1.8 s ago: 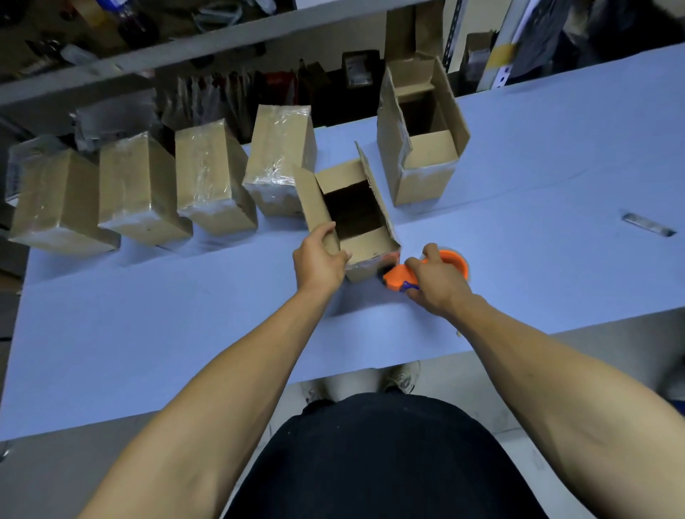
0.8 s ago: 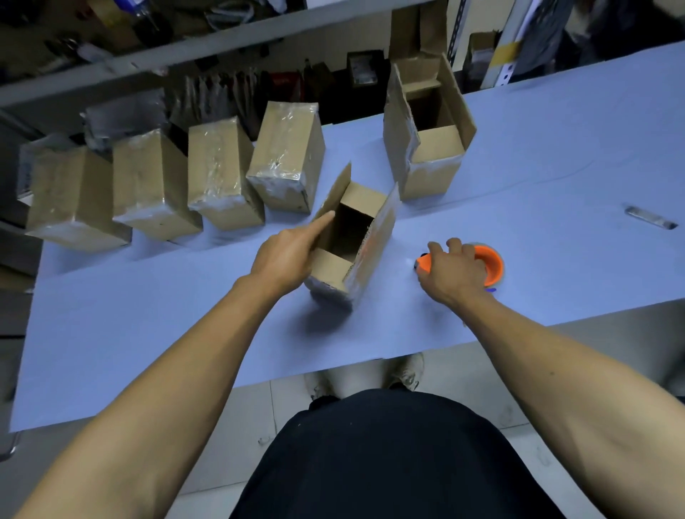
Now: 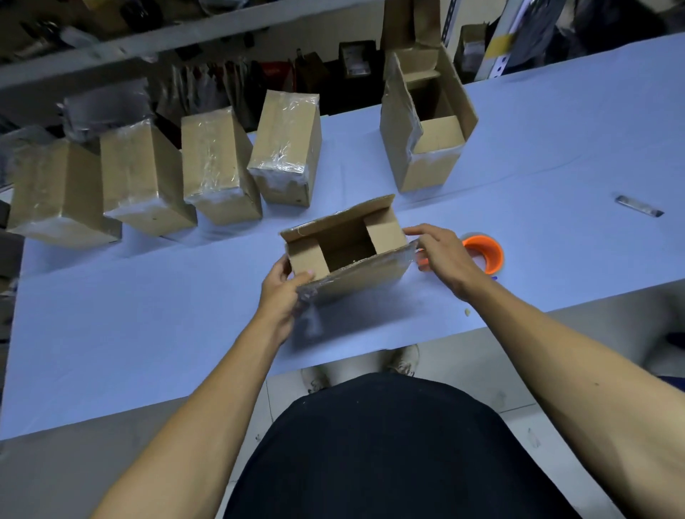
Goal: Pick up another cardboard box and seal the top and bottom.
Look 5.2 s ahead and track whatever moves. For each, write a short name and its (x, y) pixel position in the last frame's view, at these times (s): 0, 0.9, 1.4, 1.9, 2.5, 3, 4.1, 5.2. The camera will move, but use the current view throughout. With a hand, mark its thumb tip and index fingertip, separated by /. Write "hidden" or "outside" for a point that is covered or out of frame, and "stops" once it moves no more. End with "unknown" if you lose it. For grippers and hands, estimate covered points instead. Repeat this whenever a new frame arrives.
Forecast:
small brown cardboard box: (348, 251) (337, 255) (335, 244) (337, 244) (341, 248) (328, 271) (305, 266) (305, 266)
orange and blue tape dispenser: (467, 255) (467, 255) (467, 255) (467, 255) (429, 218) (325, 231) (362, 220) (313, 226)
left hand: (311, 272)/(293, 254) (309, 259)/(278, 222) (342, 291)/(328, 246) (335, 286)/(319, 241) (339, 284)/(321, 244) (335, 281)/(324, 234) (202, 256)/(206, 250) (301, 237)/(303, 236)
right hand: (417, 241)/(400, 235) (397, 286)/(382, 234) (342, 281)/(353, 236) (373, 266)/(381, 226) (430, 236)/(433, 205) (331, 268)/(329, 212) (364, 233)/(352, 183) (330, 241)/(314, 193)

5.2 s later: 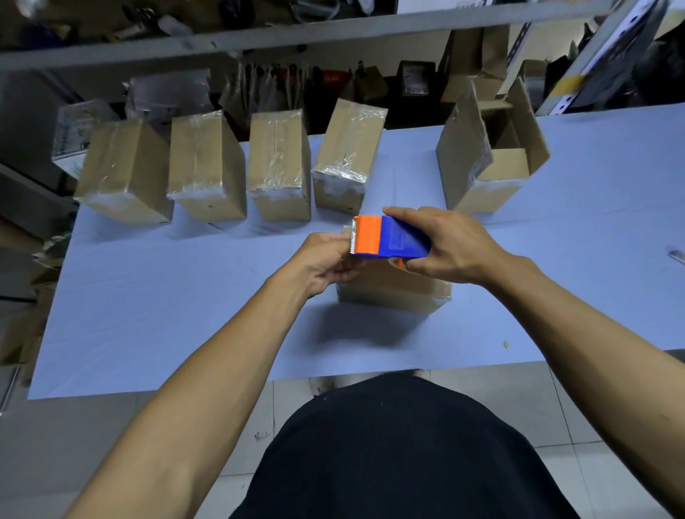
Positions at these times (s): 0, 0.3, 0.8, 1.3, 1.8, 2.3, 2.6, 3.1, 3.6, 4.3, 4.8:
small brown cardboard box: (392, 278) (392, 278) (392, 278) (392, 278) (392, 278) (397, 275) (399, 274) (408, 277) (420, 273) (444, 261) (465, 259)
orange and blue tape dispenser: (390, 239) (390, 239) (385, 244) (389, 249) (412, 246) (406, 249) (406, 247) (406, 248) (454, 254) (490, 267) (516, 273)
left hand: (363, 246)/(367, 246) (360, 248)/(364, 248) (351, 244)/(359, 245) (325, 240)/(331, 242) (321, 242)/(324, 245) (336, 249)/(339, 267) (339, 246)/(342, 273) (370, 280)/(360, 235) (384, 292)/(359, 243) (438, 299)/(426, 236) (459, 301)/(431, 235)
right hand: (397, 255)/(387, 205) (398, 257)/(387, 206) (396, 259)/(382, 206) (399, 263)/(385, 209) (414, 258)/(406, 203) (407, 259)/(397, 208) (407, 258)/(396, 207) (406, 258)/(406, 222) (458, 265)/(444, 226) (485, 287)/(478, 248) (506, 294)/(507, 259)

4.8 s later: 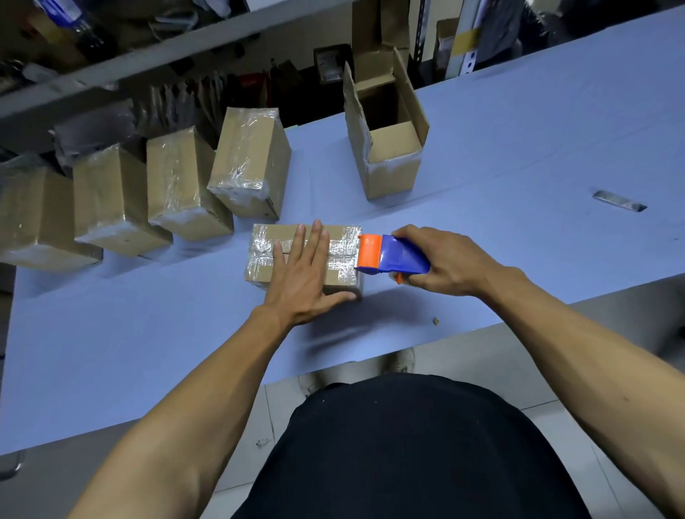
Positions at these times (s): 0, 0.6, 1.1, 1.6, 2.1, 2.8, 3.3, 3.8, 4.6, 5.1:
small brown cardboard box: (305, 258) (310, 252) (313, 250) (308, 252) (306, 257) (297, 262) (323, 305) (316, 304) stops
orange and blue tape dispenser: (393, 256) (409, 263) (407, 262) (390, 257) (387, 260) (390, 264) (366, 219) (349, 213) (393, 253) (394, 259)
left hand: (357, 292)/(325, 229) (362, 287)/(350, 231) (373, 282)/(353, 226) (364, 286)/(350, 230) (367, 288)/(350, 229) (367, 283)/(354, 227) (339, 256)/(324, 235) (320, 211)/(322, 213) (301, 233)/(303, 243) (308, 232)/(293, 229)
right hand: (398, 276)/(396, 240) (413, 283)/(408, 249) (399, 268)/(399, 226) (381, 258)/(388, 244) (383, 265)/(384, 243) (380, 277)/(392, 254) (351, 233)/(361, 197) (338, 235)/(347, 186) (397, 274)/(397, 227) (392, 276)/(403, 232)

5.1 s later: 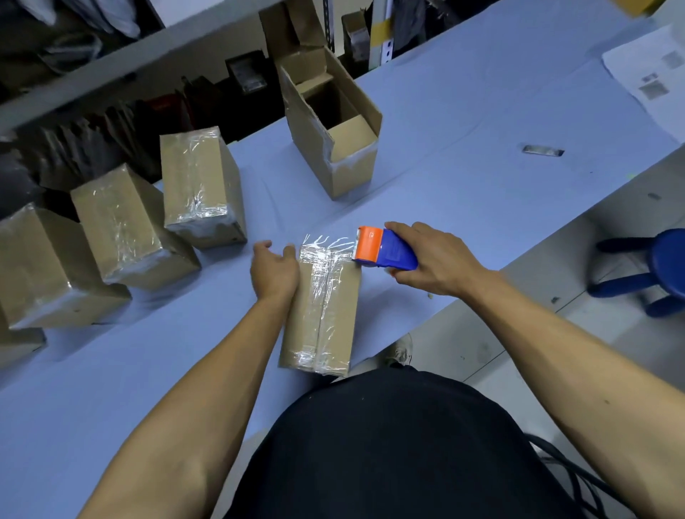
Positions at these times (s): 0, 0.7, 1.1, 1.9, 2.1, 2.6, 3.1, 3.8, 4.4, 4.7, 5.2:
small brown cardboard box: (322, 309) (326, 308) (326, 307) (325, 306) (328, 306) (329, 307) (333, 310) (332, 312) (319, 290) (283, 230) (284, 233)
orange and blue tape dispenser: (389, 248) (407, 257) (408, 260) (405, 266) (403, 263) (392, 255) (415, 255) (393, 240) (400, 247) stops
left hand: (292, 245)/(273, 246) (357, 286)/(348, 241) (358, 285)/(349, 239) (355, 286)/(351, 241) (358, 285)/(350, 240) (353, 284)/(345, 240) (356, 282)/(340, 237) (300, 258)/(287, 248) (282, 227)/(284, 232) (267, 225)/(266, 229) (280, 224)/(258, 213)
right hand: (391, 265)/(389, 221) (407, 274)/(407, 224) (407, 275)/(408, 228) (407, 282)/(401, 239) (404, 280)/(402, 233) (381, 267)/(387, 221) (409, 265)/(415, 244) (396, 263)/(388, 241) (333, 224)/(337, 228) (317, 203)/(321, 210) (309, 212)/(314, 191)

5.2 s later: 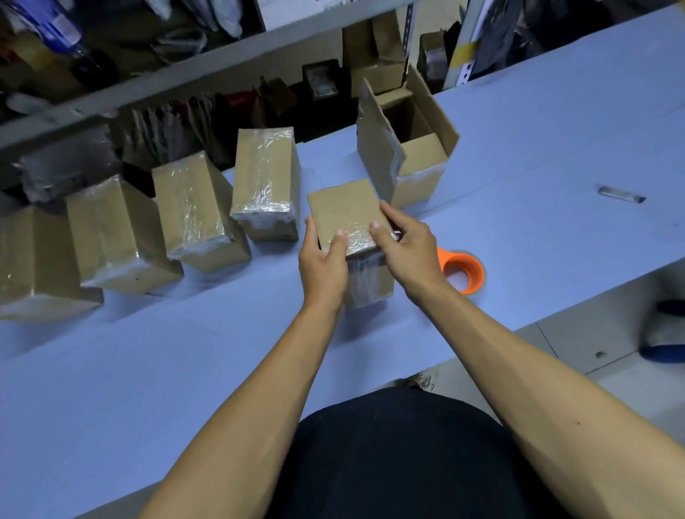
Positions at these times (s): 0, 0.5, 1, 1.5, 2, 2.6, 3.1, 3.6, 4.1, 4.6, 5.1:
small brown cardboard box: (351, 240) (379, 300) (340, 282) (348, 303) (377, 316) (367, 318) stops
orange and blue tape dispenser: (455, 272) (455, 272) (455, 272) (455, 272) (454, 269) (426, 243) (394, 200) (375, 217) (401, 235) stops
left hand: (344, 230)/(322, 216) (360, 259)/(341, 251) (303, 276)/(277, 274) (328, 304)/(301, 305) (376, 301)/(355, 259) (347, 259)/(339, 244) (351, 173)/(356, 191) (325, 212)/(336, 220) (294, 246)/(301, 252) (309, 262)/(318, 272) (308, 258)/(286, 255)
right hand: (374, 223)/(381, 203) (373, 247)/(377, 242) (381, 257)/(405, 246) (380, 266)/(383, 246) (406, 264)/(408, 251) (432, 266)/(428, 229) (395, 235)/(402, 188) (390, 237)/(385, 200) (406, 253)/(395, 212) (408, 253)/(401, 224) (406, 260)/(411, 235)

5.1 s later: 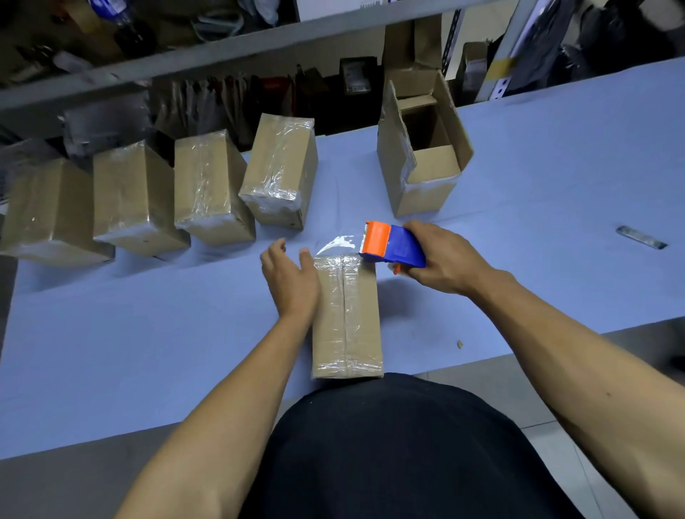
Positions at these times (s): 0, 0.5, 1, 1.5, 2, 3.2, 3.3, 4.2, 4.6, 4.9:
small brown cardboard box: (346, 316) (349, 321) (362, 322) (361, 317) (356, 319) (296, 242) (300, 246) (304, 242) (301, 238) (304, 233)
orange and blue tape dispenser: (396, 245) (407, 255) (429, 262) (417, 257) (417, 256) (394, 275) stops
left hand: (302, 248)/(283, 242) (371, 287)/(339, 244) (373, 287)/(341, 243) (375, 283)/(340, 242) (359, 275)/(326, 241) (283, 240)/(280, 243) (286, 247)/(278, 241) (289, 233)/(280, 213) (295, 223)/(281, 202) (272, 212)/(281, 198)
right hand: (397, 266)/(407, 243) (409, 278)/(412, 253) (425, 282)/(425, 229) (405, 270)/(406, 229) (407, 280)/(417, 236) (338, 220)/(343, 233) (344, 231)/(349, 242) (323, 223)/(339, 224) (303, 225)/(333, 216) (313, 216)/(322, 203)

